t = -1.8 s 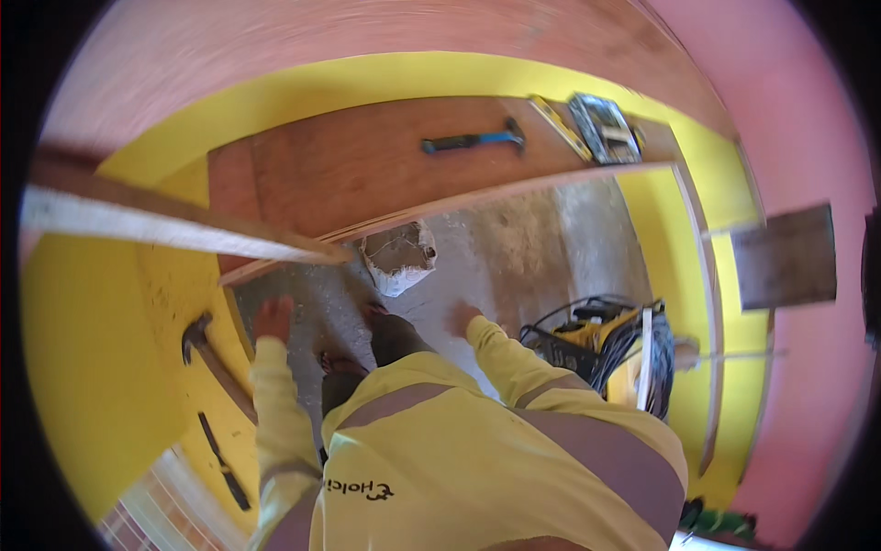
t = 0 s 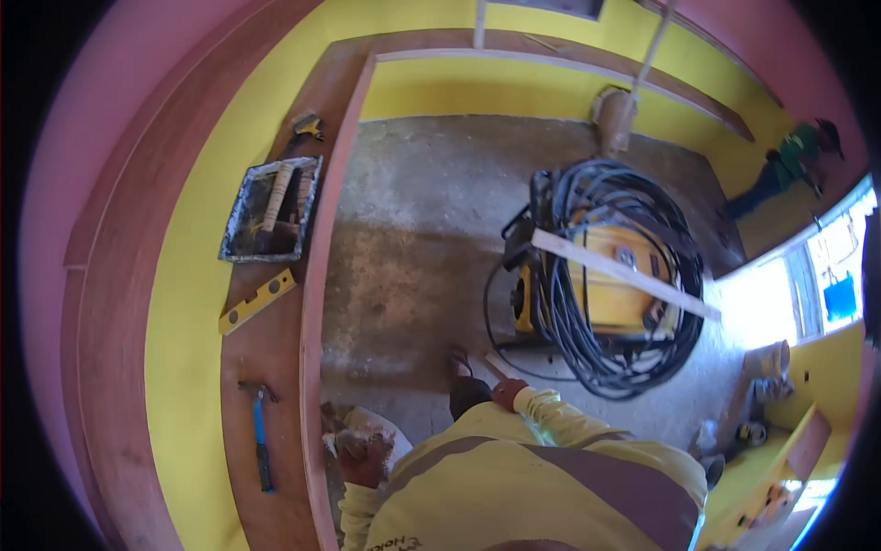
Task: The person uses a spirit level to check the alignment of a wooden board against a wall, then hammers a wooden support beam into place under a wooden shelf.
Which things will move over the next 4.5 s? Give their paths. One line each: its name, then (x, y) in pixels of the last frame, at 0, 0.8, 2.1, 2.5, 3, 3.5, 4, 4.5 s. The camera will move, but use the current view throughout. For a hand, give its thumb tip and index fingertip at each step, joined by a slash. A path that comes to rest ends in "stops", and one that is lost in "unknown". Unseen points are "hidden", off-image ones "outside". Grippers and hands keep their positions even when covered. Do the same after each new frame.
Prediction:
wooden-handled claw hammer: hidden (340, 321) (395, 318) (427, 333) (442, 356) (433, 344) (446, 349) (412, 454)
flat metal scraper: hidden (294, 230) hidden (267, 241) (265, 209) (282, 212) hidden hidden
left hand: (380, 450)/(368, 444) (352, 328)/(340, 332) (405, 291)/(407, 307) (432, 307)/(435, 325) (449, 335)/(453, 353) (437, 318)/(443, 338) (444, 324)/(454, 344) (414, 431)/(418, 445)
right hand: (497, 396)/(499, 395) (389, 209)/(387, 206) (304, 238)/(302, 236) (281, 234)/(279, 233) (274, 217)/(272, 209) (310, 229)/(309, 229) (302, 219)/(300, 216) (295, 313)/(298, 310)

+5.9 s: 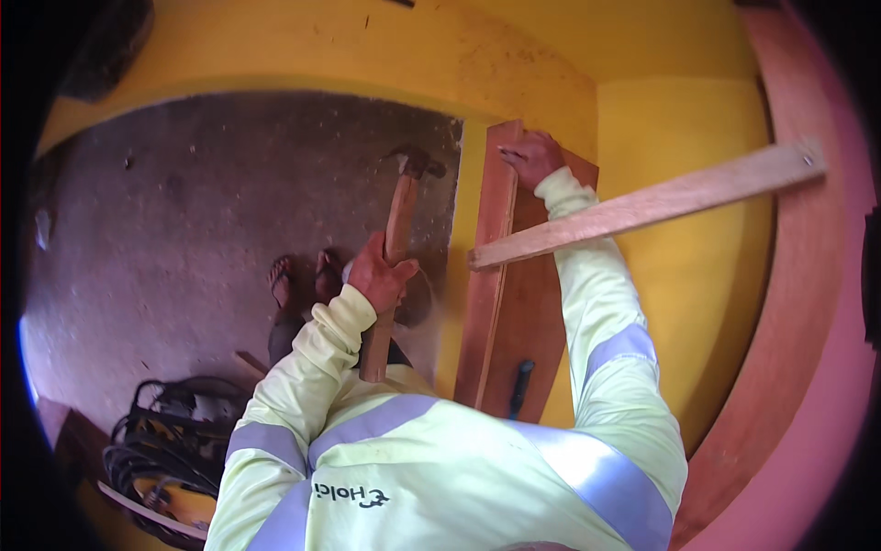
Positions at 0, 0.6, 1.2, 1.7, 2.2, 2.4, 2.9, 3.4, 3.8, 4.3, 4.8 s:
wooden-handled claw hammer: (394, 251) (421, 241) (443, 243) (449, 247) (443, 246) (406, 237) (374, 239) (319, 220) (316, 176) (321, 195) (304, 185)
metal nail: (511, 153) (485, 172) (482, 179) stops
left hand: (418, 264)/(400, 254) (450, 254)/(434, 245) (464, 256)/(449, 247) (459, 257)/(444, 251) (461, 256)/(447, 248) (443, 252)/(429, 246) (391, 246)/(380, 240) (321, 227)/(315, 229) (299, 213)/(296, 200) (279, 250)/(271, 223) (260, 217)/(252, 195)
right hand: (507, 160)/(504, 153) (492, 173)/(489, 174) (490, 178)/(488, 181) (493, 179)/(490, 179) (493, 180)/(490, 181) (494, 179)/(491, 180) (518, 176)/(518, 171) (504, 294)/(490, 299) (402, 315)/(398, 317) (421, 294)/(415, 294) (462, 305)/(457, 286)

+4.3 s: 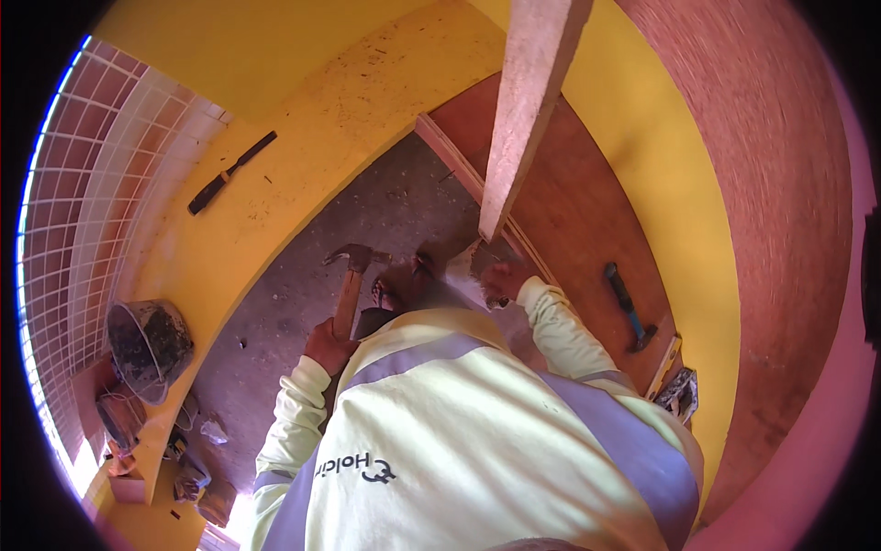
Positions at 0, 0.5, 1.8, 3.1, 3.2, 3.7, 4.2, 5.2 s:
wooden-handled claw hammer: (343, 320) (333, 310) (359, 272) (287, 184) (288, 183) (284, 194) stops
blue-handled claw hammer: (629, 309) (629, 309) (629, 309) (631, 314) (635, 314) (593, 336) (411, 257) (407, 208)
left hand: (361, 345)/(346, 333) (339, 332)/(325, 323) (365, 305)/(356, 292) (285, 199)/(273, 185) (298, 195)/(284, 180) (532, 321)/(538, 295) (427, 257)/(431, 236) (462, 204)/(457, 191)
right hand: (486, 277)/(484, 279) (526, 257)/(513, 245) (548, 237)/(534, 223) (629, 293)/(621, 305) (637, 299)/(628, 308) (547, 364)/(563, 349) (442, 328)/(446, 312) (486, 296)/(488, 282)

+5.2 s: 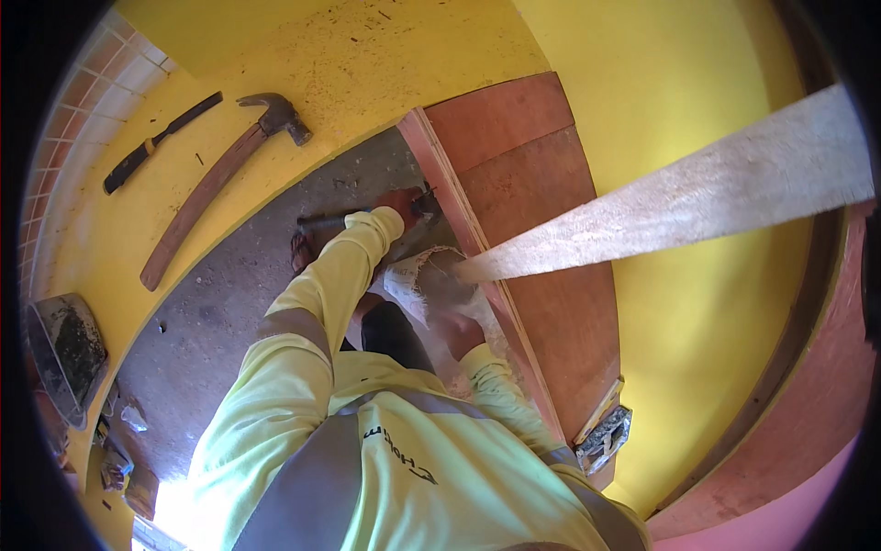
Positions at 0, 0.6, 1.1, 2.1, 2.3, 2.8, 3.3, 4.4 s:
blue-handled claw hammer: (361, 219) (373, 226) (350, 189) (169, 169) (171, 156) hidden hidden (143, 201)
long wooden support stick: hidden hidden hidden hidden hidden (366, 531) (366, 531) (434, 505)
left hand: (422, 216)/(418, 199) (431, 205)/(435, 196) (413, 175)/(417, 160) (181, 167)/(176, 147) (183, 149)/(187, 130) (326, 334)/(327, 328) (393, 284)/(394, 270) (319, 446)/(313, 430)
right hand: (437, 328)/(440, 311) (396, 288)/(407, 277) (352, 250)/(359, 234) (387, 319)/(394, 308) (375, 337)/(386, 329) (354, 413)/(362, 411) (247, 421)/(247, 421) (380, 535)/(387, 535)

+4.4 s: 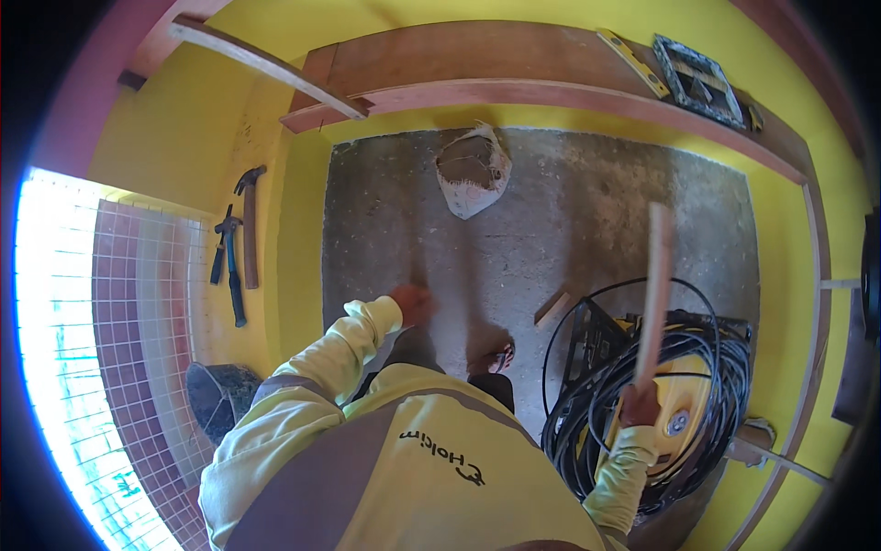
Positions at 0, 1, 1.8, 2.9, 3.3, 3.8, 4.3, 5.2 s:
long wooden support stick: (655, 303) (356, 175) (387, 169) (375, 170) (369, 166) (368, 164) (373, 161) (356, 167)
left hand: (434, 307)/(425, 303) (364, 165)/(363, 158) (403, 145)/(402, 139) (402, 139)/(400, 127) (398, 140)/(397, 127) (389, 135)/(390, 124) (353, 172)/(345, 165) (267, 216)/(248, 217)
right hand: (626, 388)/(641, 386) (411, 203)/(414, 182) (407, 134)/(419, 135) (406, 134)/(408, 130) (386, 131)/(394, 127) (385, 135)/(390, 124) (391, 157)/(395, 149) (378, 137)/(381, 129)

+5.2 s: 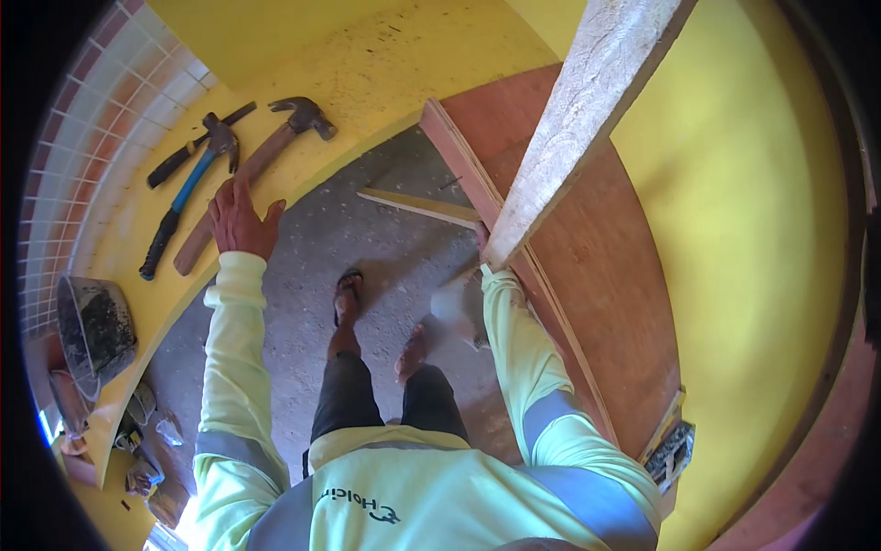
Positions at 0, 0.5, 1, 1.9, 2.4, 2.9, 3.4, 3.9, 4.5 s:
wooden-handled claw hammer: (248, 174) (253, 174) (254, 173) (254, 175) (421, 123) (424, 106) (423, 138) (480, 136) (447, 195)
long wooden support stick: (424, 207) (426, 226) (427, 213) (426, 212) (448, 214) (431, 214) (447, 220) (450, 222) (414, 205)
left hand: (276, 203)/(254, 177) (271, 173)/(249, 167) (274, 170)/(253, 164) (274, 171)/(253, 168) (424, 134)/(405, 135) (431, 128)/(420, 115) (433, 151)/(419, 134) (473, 149)/(469, 136) (438, 213)/(434, 192)
right hand: (477, 229)/(488, 217) (476, 248)/(484, 240) (484, 236)/(488, 230) (480, 236)/(480, 234) (480, 242)/(485, 237) (483, 247)/(485, 245) (485, 239)/(487, 241) (479, 242)/(486, 242) (480, 239)/(500, 231)

